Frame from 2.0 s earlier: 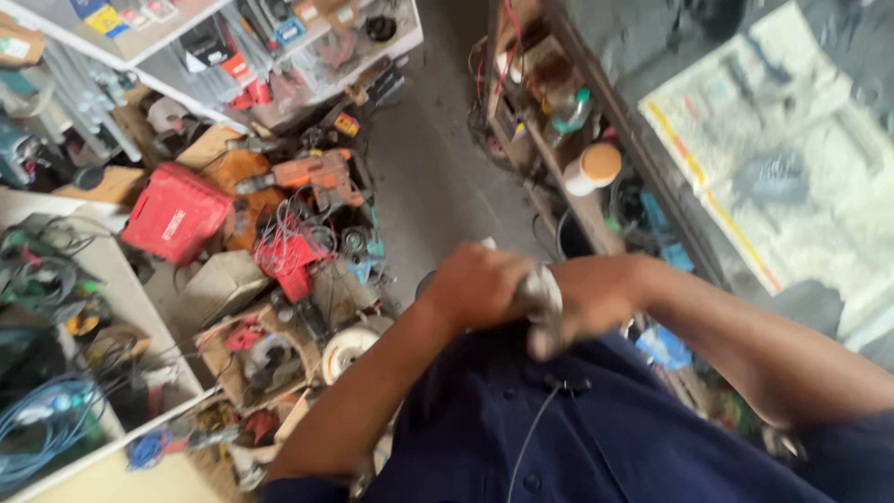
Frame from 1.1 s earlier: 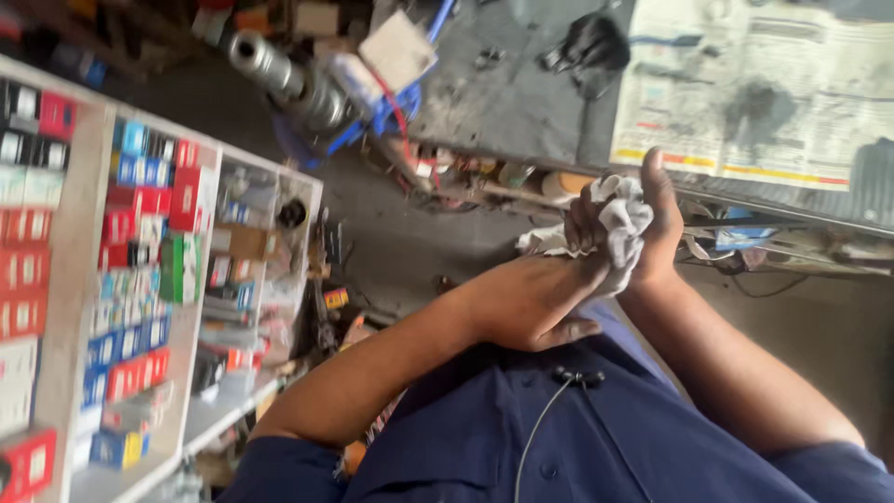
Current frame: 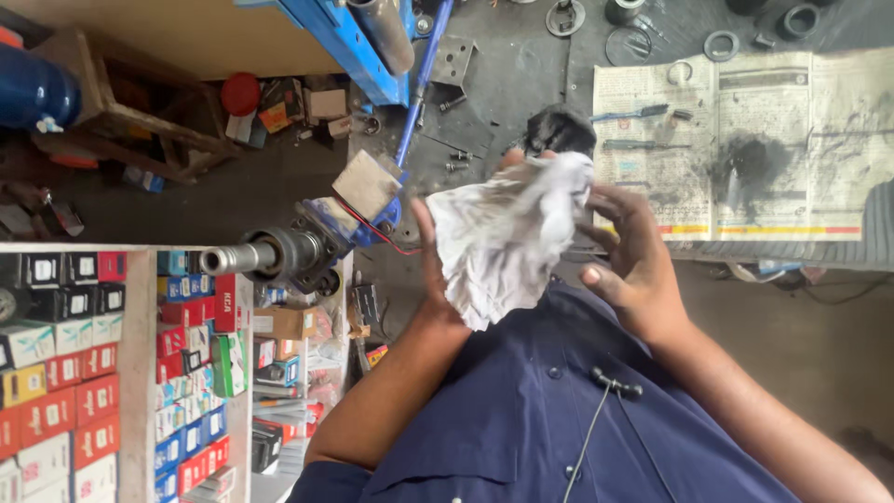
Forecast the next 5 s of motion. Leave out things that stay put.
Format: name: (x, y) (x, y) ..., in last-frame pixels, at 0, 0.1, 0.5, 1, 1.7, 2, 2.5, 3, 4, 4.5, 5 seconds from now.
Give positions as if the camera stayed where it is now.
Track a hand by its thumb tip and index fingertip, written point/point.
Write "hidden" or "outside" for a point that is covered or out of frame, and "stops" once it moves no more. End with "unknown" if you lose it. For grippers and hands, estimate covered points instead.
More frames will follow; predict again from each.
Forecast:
white rag: (503, 238) (520, 243) (525, 235) (529, 261) (465, 184) stops
dark grey rag: (559, 133) (559, 133) (559, 133) (559, 133) (534, 151) (532, 171) (550, 170) (537, 171) (536, 180) (547, 161) (547, 161)
metal coil spring: hidden hidden hidden hidden outside outside outside outside (683, 150) (673, 221) (678, 230)
left hand: (446, 205)/(509, 190) (444, 214)/(533, 180) (469, 208)/(475, 220) (511, 270)/(538, 240) (522, 155)/(509, 124) (513, 163)/(495, 169) (568, 212)/(576, 189) (566, 193)/(571, 173) (558, 205)/(565, 188) (625, 246)/(628, 214) (638, 264)/(647, 250)
right hand: (586, 275)/(595, 198) (577, 267)/(604, 188) (631, 212)/(639, 206) (532, 313)/(507, 264) (689, 237)/(684, 213) (721, 213)/(717, 185) (688, 176)/(686, 152) (604, 74)/(611, 30) unknown

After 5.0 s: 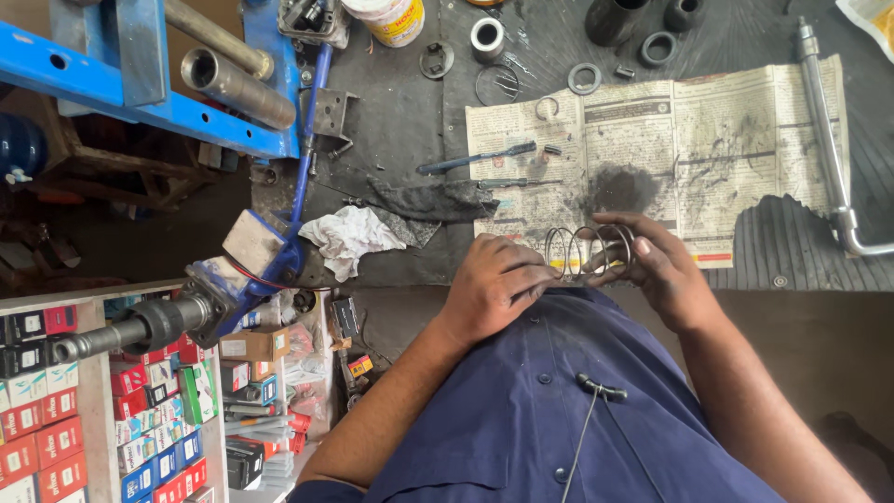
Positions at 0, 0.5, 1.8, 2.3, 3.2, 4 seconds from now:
dark grey rag: (430, 201) (446, 198) (532, 263) (545, 293) (537, 269) (430, 277)
metal coil spring: (587, 251) (604, 252) (598, 268) (585, 286) (587, 272) (500, 299)
left hand: (547, 288)/(551, 276) (442, 207)/(435, 199) (513, 251)/(519, 246) (546, 266)/(548, 258) (543, 258)/(549, 240) (478, 268)/(485, 254)
right hand: (626, 244)/(603, 222) (654, 220)/(614, 224) (635, 272)/(617, 244) (597, 302)/(603, 268) (608, 273)/(609, 259) (470, 321)/(500, 287)

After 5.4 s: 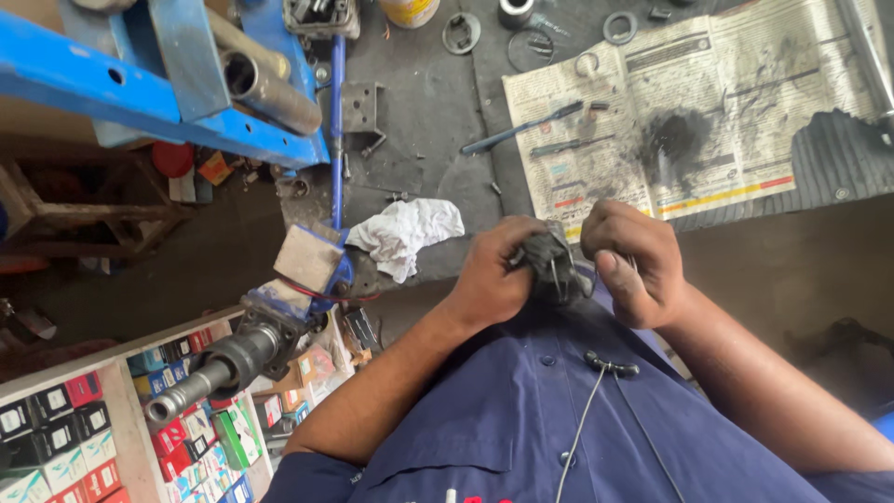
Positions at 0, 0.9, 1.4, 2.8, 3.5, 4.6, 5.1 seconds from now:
dark grey rag: (552, 265) (599, 245) (594, 270) (619, 253) (596, 248) (600, 253) (603, 238)
metal coil spring: (590, 274) (645, 236) (641, 252) (660, 220) (633, 194) (622, 219) (623, 218)
left hand: (535, 258)/(552, 232) (586, 232)/(595, 206) (599, 255)/(609, 251) (631, 233)/(638, 212) (615, 227)/(624, 208) (609, 234)/(618, 214) (610, 231)/(615, 213)
right hand: (606, 249)/(596, 255) (651, 239)/(647, 221) (676, 258)/(681, 236) (716, 210)/(708, 208) (690, 195)/(670, 183) (673, 204)/(630, 196) (700, 177)/(621, 189)

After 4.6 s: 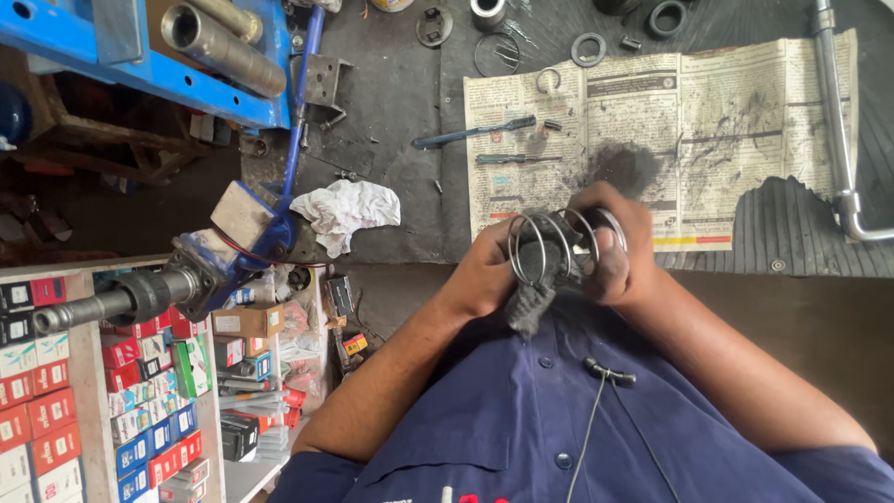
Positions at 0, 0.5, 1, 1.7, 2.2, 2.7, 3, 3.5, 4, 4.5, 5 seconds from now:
dark grey rag: (536, 272) (536, 258) (547, 272) (518, 219) (500, 250) (564, 302) (553, 286) (509, 293) (460, 299) (466, 319) (442, 299)
metal coil spring: (563, 243) (558, 243) (552, 238) (559, 203) (565, 212) (561, 258) (558, 288) (526, 284) (484, 307) stops
left hand: (547, 256)/(564, 238) (540, 253)/(556, 236) (549, 246)/(564, 236) (530, 229)/(517, 218) (481, 235)/(474, 224) (550, 288)/(574, 285) (536, 281)/(553, 267) (506, 272)/(523, 272) (451, 290)/(472, 281) (466, 296)/(479, 293) (446, 288)/(466, 280)
right hand: (604, 239)/(578, 223) (631, 218)/(570, 213) (613, 211)/(560, 207) (610, 215)/(581, 172) (628, 170)/(582, 181) (559, 233)/(550, 241) (578, 231)/(560, 252) (568, 224)/(526, 237) (496, 239)/(495, 265) (558, 217)/(515, 255) (496, 229)/(491, 260)

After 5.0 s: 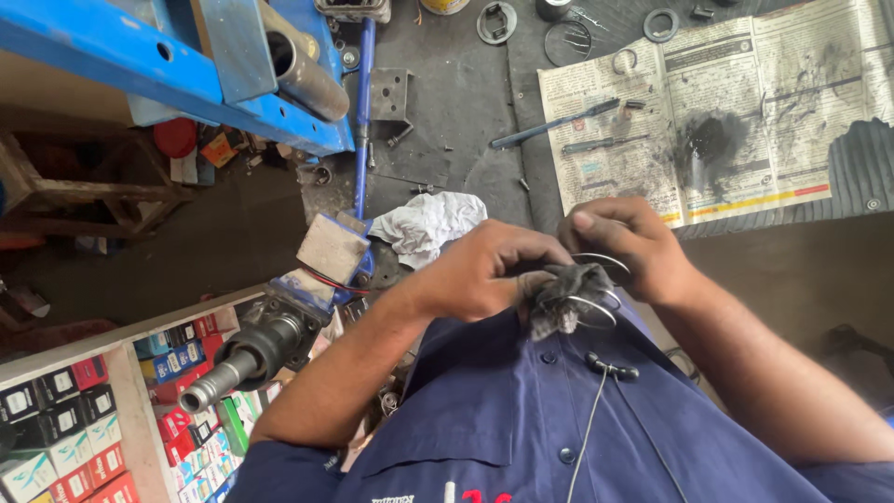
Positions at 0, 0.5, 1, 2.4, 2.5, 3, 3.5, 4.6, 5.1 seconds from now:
dark grey rag: (566, 296) (582, 262) (584, 189) (506, 138) stops
metal coil spring: (590, 291) (621, 228) (611, 196) (660, 214) (658, 219) (575, 265) (445, 360) (288, 343) (307, 351)
left hand: (556, 286)/(571, 274) (562, 243)/(579, 247) (579, 230)/(594, 207) (586, 237)/(573, 198) (629, 274)/(615, 239) (546, 306)/(545, 288) (415, 394)/(390, 325) (332, 355)/(246, 327) (348, 379)/(274, 333)
right hand: (581, 218)/(574, 251) (672, 154)/(634, 190) (633, 149)/(625, 169) (724, 182)/(701, 200) (715, 182)/(694, 204) (592, 299)/(595, 230) (466, 395)/(470, 323) (450, 297)/(437, 261) (401, 335)/(393, 299)

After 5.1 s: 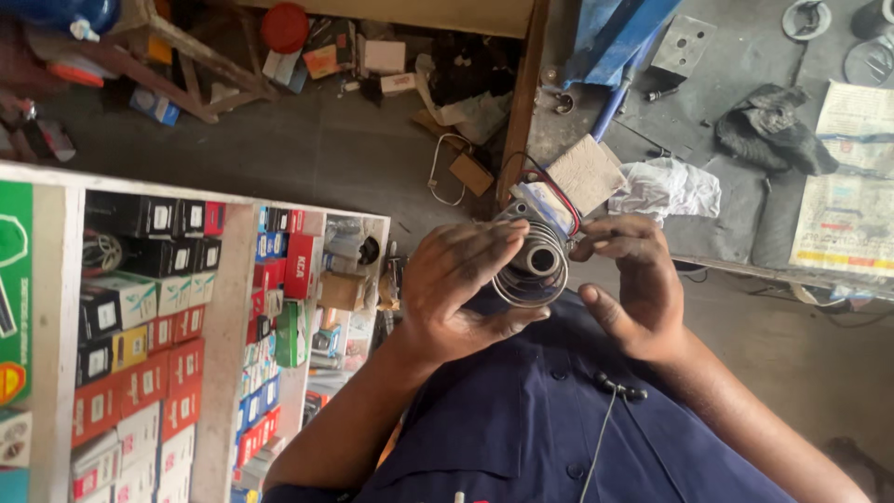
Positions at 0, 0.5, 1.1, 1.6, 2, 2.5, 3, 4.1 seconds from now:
metal coil spring: (528, 268) (534, 269) (534, 269) (520, 276) (525, 272) (570, 304) (542, 275) (533, 264)
left hand: (547, 312)/(518, 235) (542, 315)/(515, 221) (538, 313)/(519, 223) (534, 325)/(507, 213) (506, 338)/(507, 247) (534, 336)/(519, 188) (518, 352)/(517, 220) (520, 310)/(518, 224)
right hand: (584, 290)/(604, 250) (562, 305)/(587, 265) (528, 303)/(564, 236) (503, 292)/(543, 227) (512, 316)/(584, 242) (567, 373)/(623, 268) (530, 318)/(543, 233) (527, 304)/(536, 219)

